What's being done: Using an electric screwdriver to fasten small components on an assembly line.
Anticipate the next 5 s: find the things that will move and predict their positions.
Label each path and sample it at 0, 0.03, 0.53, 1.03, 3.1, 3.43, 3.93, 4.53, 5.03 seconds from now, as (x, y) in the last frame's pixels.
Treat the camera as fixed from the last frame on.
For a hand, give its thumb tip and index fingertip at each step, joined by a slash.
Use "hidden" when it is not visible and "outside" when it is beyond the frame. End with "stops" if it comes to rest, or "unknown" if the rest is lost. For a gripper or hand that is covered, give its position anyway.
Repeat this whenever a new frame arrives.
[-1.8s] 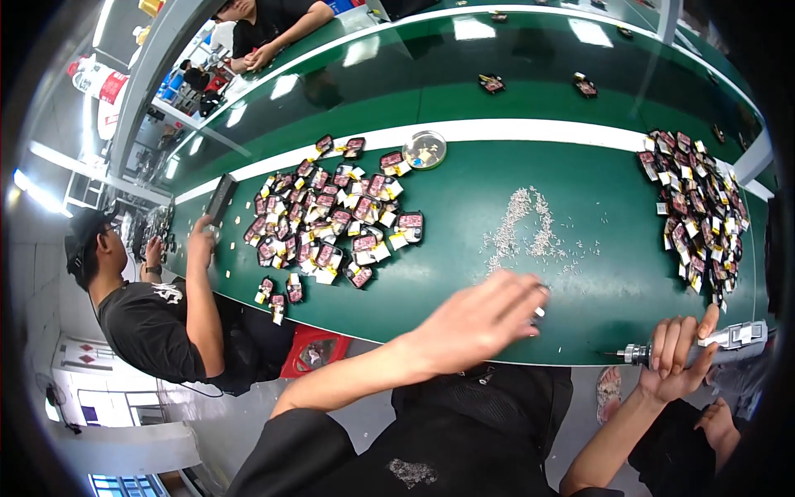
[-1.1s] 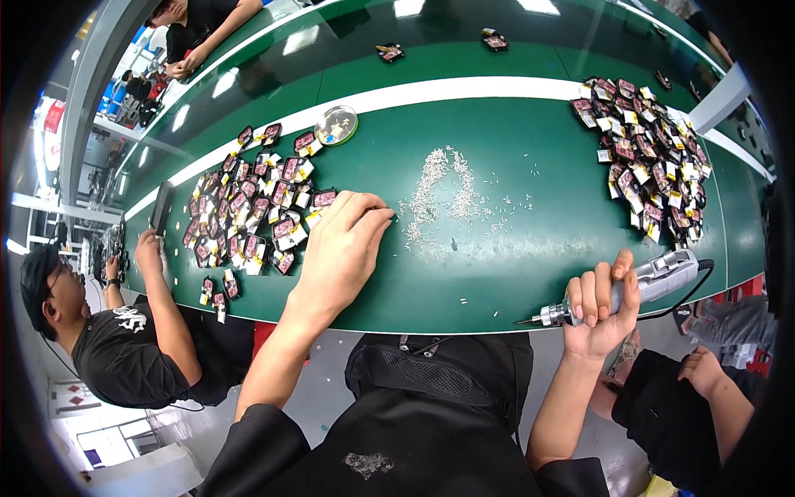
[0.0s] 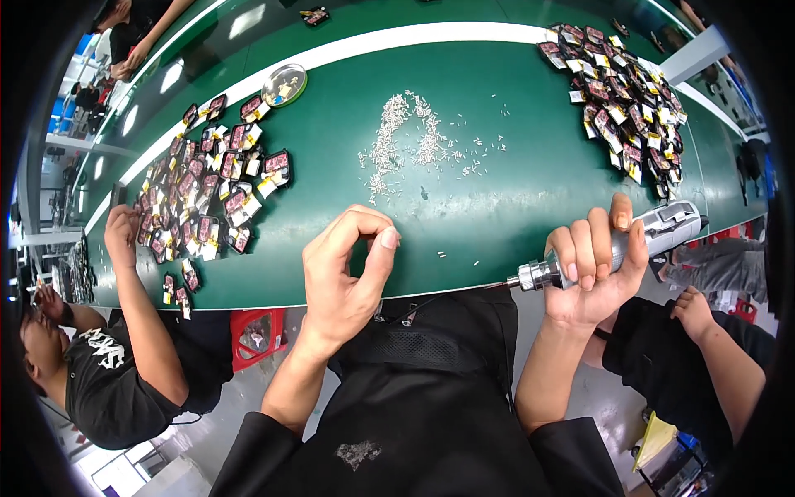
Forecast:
gray electric screwdriver: (615, 248) (616, 251) (604, 285) (595, 284) (614, 239) (615, 255) (601, 286) (597, 281) (585, 281)
small black component with pink label: (314, 16) (314, 16) hidden hidden (289, 22) (513, 197) (531, 223) (534, 223) (535, 244)
tiny silver screw: hidden hidden (453, 297) (452, 303) (496, 264) (502, 290) (497, 328) (494, 328) hidden
left hand: (390, 236)/(385, 238) (395, 238)/(392, 240) (432, 285)/(444, 292) (443, 296)/(454, 309) (296, 39)/(295, 25) (469, 216)/(505, 183) (506, 236)/(529, 213) (512, 229)/(524, 211) (503, 270)/(524, 239)
right hand: (640, 219)/(624, 222) (643, 223)/(625, 225) (676, 261)/(652, 256) (666, 261)/(640, 255) (618, 215)/(607, 220) (621, 235)/(610, 238) (607, 269)/(597, 273) (594, 268)/(580, 273) (565, 267)/(555, 263)

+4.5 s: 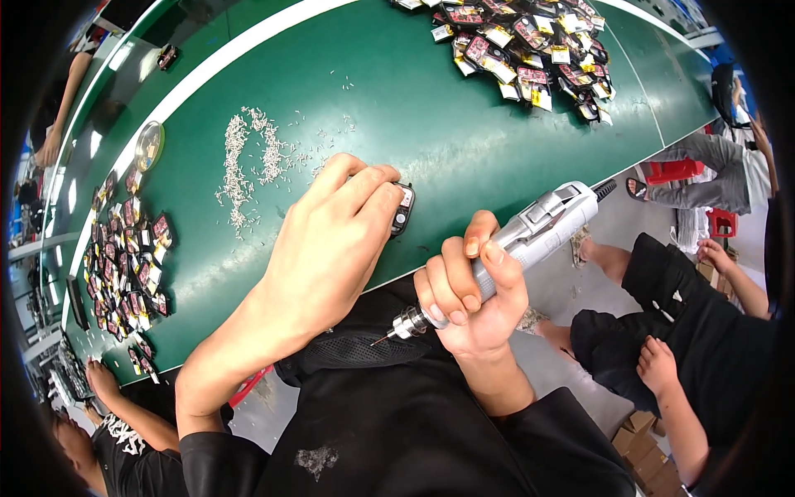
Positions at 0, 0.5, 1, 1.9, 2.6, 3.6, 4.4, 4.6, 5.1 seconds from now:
gray electric screwdriver: (503, 256) (490, 256) (547, 245) (491, 168) (571, 188) (515, 205) (452, 300) (451, 310) (487, 238)
small black component with pink label: (399, 207) (416, 228) (414, 239) (418, 234) (218, 259) hidden hidden hidden hidden
tiny silver screw: hidden hidden hidden hidden hidden hidden (319, 334) (324, 333) (323, 295)
left hand: (384, 217)/(391, 192) (390, 265)/(401, 225) (382, 279)/(398, 229) (382, 272)/(395, 228) (225, 281)/(196, 240) (216, 235)/(208, 230) (303, 331)/(322, 335) (314, 329)/(326, 336) (238, 271)/(252, 256)
right hand: (495, 241)/(476, 252) (459, 245)/(447, 243) (543, 238)/(524, 231) (527, 142)/(473, 161) (595, 163)/(561, 156) (525, 171)/(507, 181) (561, 248)/(494, 258) (558, 263)/(490, 274) (559, 191)/(519, 199)

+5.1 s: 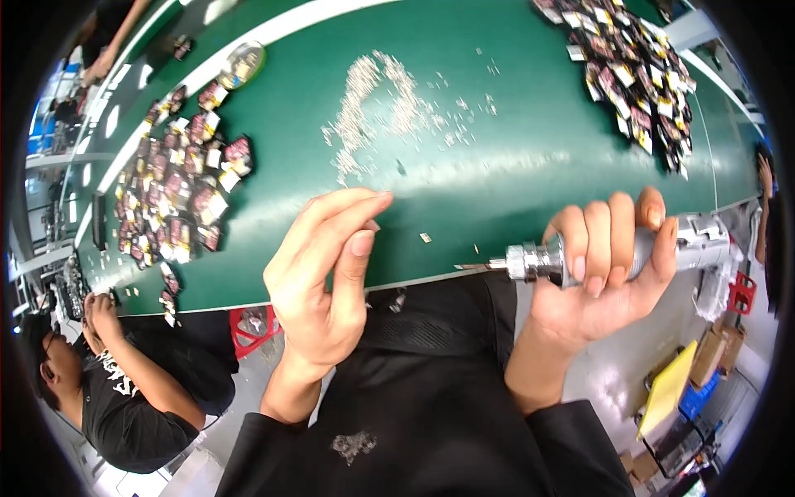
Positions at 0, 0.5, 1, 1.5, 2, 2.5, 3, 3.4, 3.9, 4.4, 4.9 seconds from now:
gray electric screwdriver: (627, 251) (625, 221) (622, 217) (627, 218) (631, 273) (608, 274) (663, 267) (661, 246) (650, 243) (656, 243) (650, 229)
small black component with pink label: (183, 47) (183, 47) (173, 56) (439, 92) (548, 209) (564, 229) (545, 245) (532, 258) (531, 260) (524, 254) (155, 200)
tiny silver screw: (458, 267) (500, 244) (498, 244) (501, 248) (514, 311) (536, 293) (558, 274) (557, 246) hidden hidden hidden
left hand: (371, 218)/(383, 206) (182, 71)/(184, 60) (190, 62)/(177, 53) (402, 122)/(435, 65) (494, 222)/(542, 190) (512, 241)/(546, 214) (499, 255)/(527, 227) (481, 273)/(512, 244) (474, 276)/(514, 245) (480, 271)/(511, 242) (205, 202)/(181, 164)
right hand: (682, 230)/(660, 227) (642, 193)/(629, 199) (638, 191)/(624, 194) (642, 197)/(630, 199) (643, 255)/(633, 258) (587, 253)/(578, 249) (682, 254)/(665, 246) (709, 237)/(684, 229) (698, 227)/(668, 222) (665, 246)/(642, 238) (669, 215)/(651, 209)

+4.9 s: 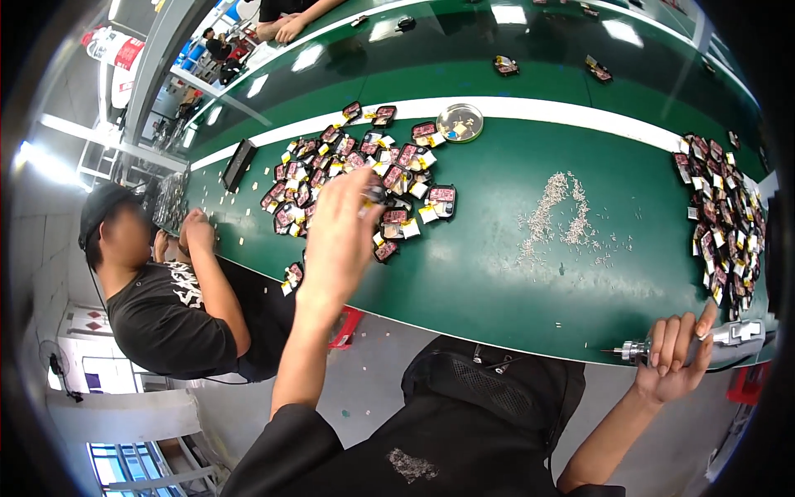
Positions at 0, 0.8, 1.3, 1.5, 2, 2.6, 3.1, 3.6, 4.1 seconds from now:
gray electric screwdriver: (696, 347) (676, 338) (675, 343) (671, 346) (655, 376) (672, 359) (673, 347) (673, 340) (674, 358)
small black component with pink label: (506, 65) (506, 65) (506, 65) (506, 65) (506, 65) (506, 65) (506, 65) (428, 51) (626, 262)
tiny silver screw: hidden hidden hidden (531, 300) (550, 360) (572, 338) (577, 339) (581, 341) (586, 365)
left hand: (382, 213)/(382, 172) (502, 215)/(512, 205) (498, 223)/(500, 223) (523, 300)/(526, 295) (546, 356)/(549, 361) (543, 311)/(551, 292) (417, 85)/(427, 71) (416, 74)/(409, 51) (563, 259)/(606, 241)
right hand: (711, 338)/(701, 333) (687, 324)/(677, 327) (687, 327)/(676, 330) (694, 325)/(683, 329) (707, 363)/(690, 359) (711, 347)/(700, 342) (691, 328)/(682, 331) (687, 321)/(678, 325) (685, 345)/(675, 347)

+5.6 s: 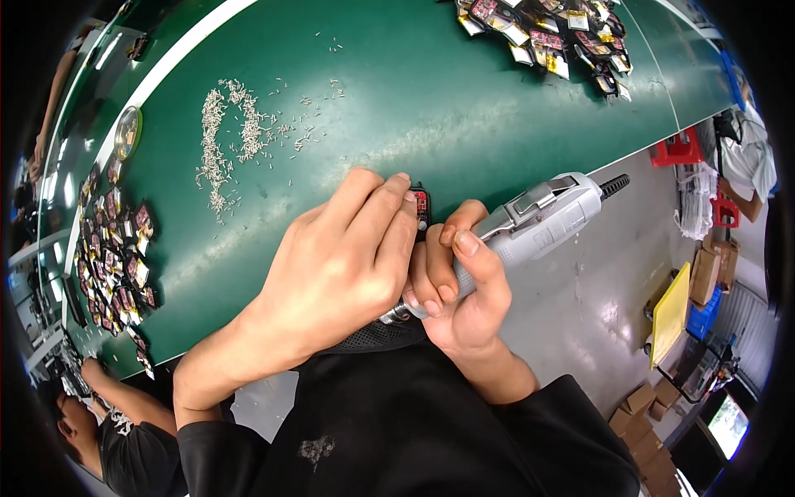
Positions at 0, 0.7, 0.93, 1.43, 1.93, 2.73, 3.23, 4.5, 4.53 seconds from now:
gray electric screwdriver: (497, 244) (502, 238) (545, 243) (564, 168) (557, 178) (566, 196) (560, 171) (537, 183) (528, 182)
tiny silver screw: hidden hidden (398, 299) (414, 199) (406, 205) (410, 223) (414, 201) hidden hidden
left hand: (384, 232)/(398, 200) (384, 243)/(411, 199) (378, 253)/(403, 202) (382, 252)/(399, 206) (389, 254)/(400, 208) (396, 253)/(404, 209) (403, 258)/(402, 208) (404, 252)/(410, 203) (402, 250)/(408, 202)
right hand: (464, 233)/(453, 240) (461, 236)/(455, 244) (541, 234)/(524, 226) (666, 128)/(586, 121) (673, 134)/(592, 140) (692, 170)/(618, 163) (663, 130)/(593, 118) (613, 129)/(522, 153) (599, 130)/(511, 156)

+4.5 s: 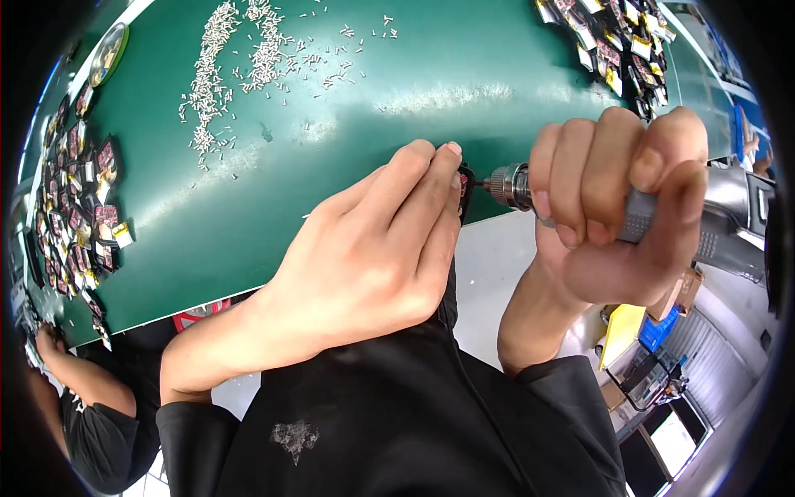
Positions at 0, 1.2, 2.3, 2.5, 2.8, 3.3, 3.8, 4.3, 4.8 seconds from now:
gray electric screwdriver: (643, 207) (585, 158) (584, 271) (561, 317) (561, 321) (579, 260) (590, 166) (590, 163) (594, 168)
tiny silver screw: hidden hidden (262, 295) (301, 325) (314, 325) (315, 296) (418, 192) (415, 193) (404, 208)
left hand: (420, 228)/(446, 177) (170, 152)/(157, 129) (249, 292)/(275, 293) (279, 321)/(312, 314) (298, 324)/(324, 321) (324, 275)/(322, 282) unknown
right hand: (708, 188)/(644, 180) (611, 125)/(592, 130) (701, 236)/(681, 237) (714, 279)/(687, 290) (710, 297)/(684, 304) (692, 228)/(663, 226) (614, 137)/(601, 131) (608, 133)/(595, 131) (609, 141)/(589, 140)

